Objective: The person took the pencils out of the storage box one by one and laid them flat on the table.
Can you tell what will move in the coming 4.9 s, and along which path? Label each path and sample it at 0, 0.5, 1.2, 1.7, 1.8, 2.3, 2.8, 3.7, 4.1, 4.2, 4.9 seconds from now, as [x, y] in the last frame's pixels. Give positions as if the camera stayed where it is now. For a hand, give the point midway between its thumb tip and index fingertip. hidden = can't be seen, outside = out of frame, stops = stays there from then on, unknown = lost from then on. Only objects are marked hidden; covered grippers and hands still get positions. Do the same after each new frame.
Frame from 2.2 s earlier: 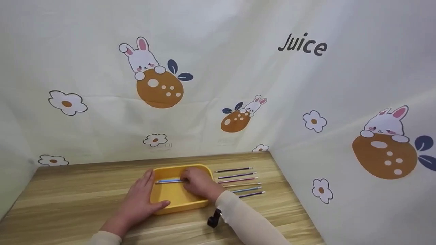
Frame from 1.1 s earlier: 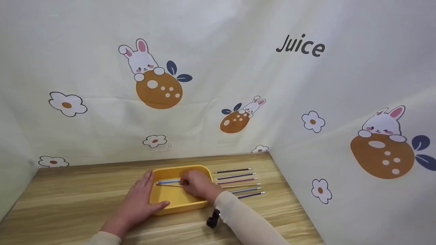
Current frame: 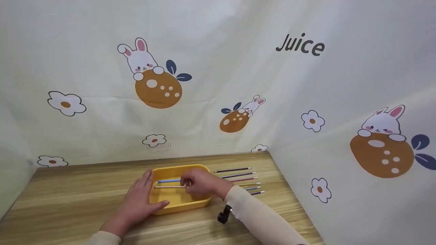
pale gold pencil: [176, 187] [183, 188] [205, 187] [220, 188] [223, 188] [233, 191] [242, 194] [246, 198] stops
right hand: [182, 190] [190, 190] [209, 189] [224, 189] [226, 189] [236, 192] [245, 194] [248, 201] stops

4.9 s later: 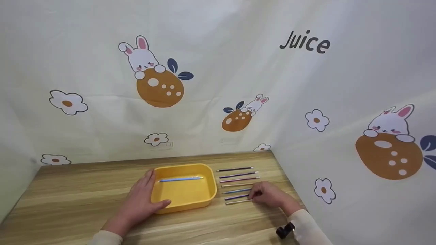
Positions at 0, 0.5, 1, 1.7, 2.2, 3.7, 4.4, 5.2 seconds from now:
bright blue pencil: [181, 180] [181, 180] [181, 180] [181, 180] [181, 181] [180, 187] [186, 186] [210, 185]
right hand: [249, 202] [234, 188] [199, 180] [183, 181] [181, 183] [180, 190] [188, 188] [210, 188]

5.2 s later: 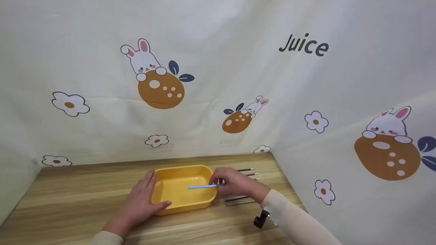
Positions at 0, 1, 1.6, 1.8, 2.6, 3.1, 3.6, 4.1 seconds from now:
bright blue pencil: [210, 186] [235, 190] [245, 196] [247, 197] [250, 204] [250, 207] stops
right hand: [210, 189] [235, 192] [245, 198] [247, 199] [250, 206] [249, 209] stops

